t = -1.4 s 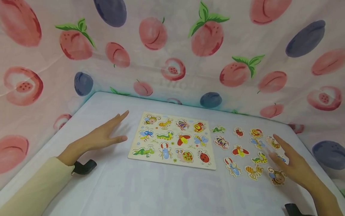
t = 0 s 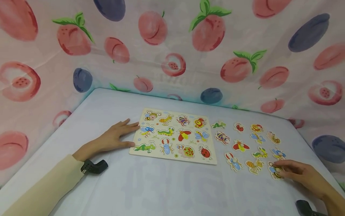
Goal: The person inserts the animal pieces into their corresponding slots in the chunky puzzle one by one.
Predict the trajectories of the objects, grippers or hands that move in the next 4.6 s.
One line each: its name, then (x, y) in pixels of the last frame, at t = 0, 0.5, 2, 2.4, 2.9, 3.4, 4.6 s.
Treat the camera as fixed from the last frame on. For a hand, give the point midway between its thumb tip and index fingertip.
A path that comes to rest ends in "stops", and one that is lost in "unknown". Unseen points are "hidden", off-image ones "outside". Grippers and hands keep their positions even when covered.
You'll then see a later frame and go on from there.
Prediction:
striped bee puzzle piece with blue wings: (276, 171) (276, 172) (270, 169) (264, 163) (251, 150) (238, 141) (208, 127)
right hand: (275, 167) (274, 169) (270, 166) (263, 162) (250, 149) (238, 140) (209, 126)

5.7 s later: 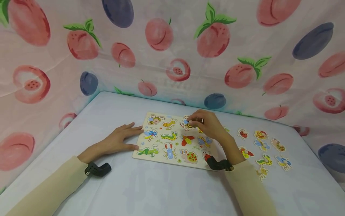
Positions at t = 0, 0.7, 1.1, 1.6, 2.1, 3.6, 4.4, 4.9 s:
striped bee puzzle piece with blue wings: (188, 123) (172, 118) (165, 117) (158, 115) (153, 115) (153, 120) stops
right hand: (189, 123) (173, 118) (166, 116) (159, 114) (154, 113) (153, 118) stops

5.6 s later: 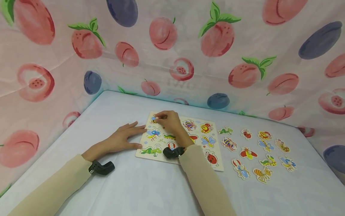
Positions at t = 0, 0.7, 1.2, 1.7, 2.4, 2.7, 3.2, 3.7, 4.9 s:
right hand: (156, 118) (158, 119) (157, 119) (159, 118) (172, 116) (182, 116) (201, 120) (219, 129) (246, 151)

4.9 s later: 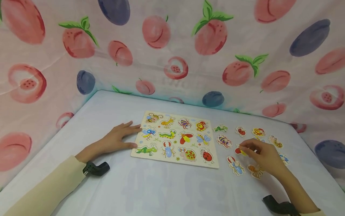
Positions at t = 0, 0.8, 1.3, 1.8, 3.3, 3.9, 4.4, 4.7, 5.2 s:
orange ant puzzle piece: (256, 171) (256, 171) (256, 171) (255, 171) (257, 162) (241, 151) (229, 142) (221, 136) (207, 130)
right hand: (241, 148) (252, 161) (255, 165) (254, 167) (257, 160) (243, 148) (231, 139) (224, 134) (209, 128)

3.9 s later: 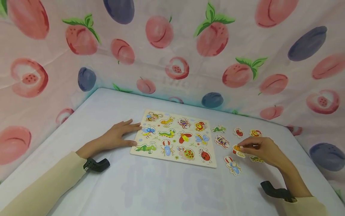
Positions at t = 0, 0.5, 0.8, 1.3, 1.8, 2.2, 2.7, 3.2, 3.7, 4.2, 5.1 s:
orange ant puzzle piece: (239, 150) (228, 141) (221, 136) (207, 130) (195, 127) (186, 125) (180, 123) (174, 120) (169, 119) (166, 120) (166, 122)
right hand: (240, 149) (229, 139) (222, 134) (208, 128) (196, 125) (187, 124) (180, 121) (175, 118) (170, 117) (167, 118) (167, 120)

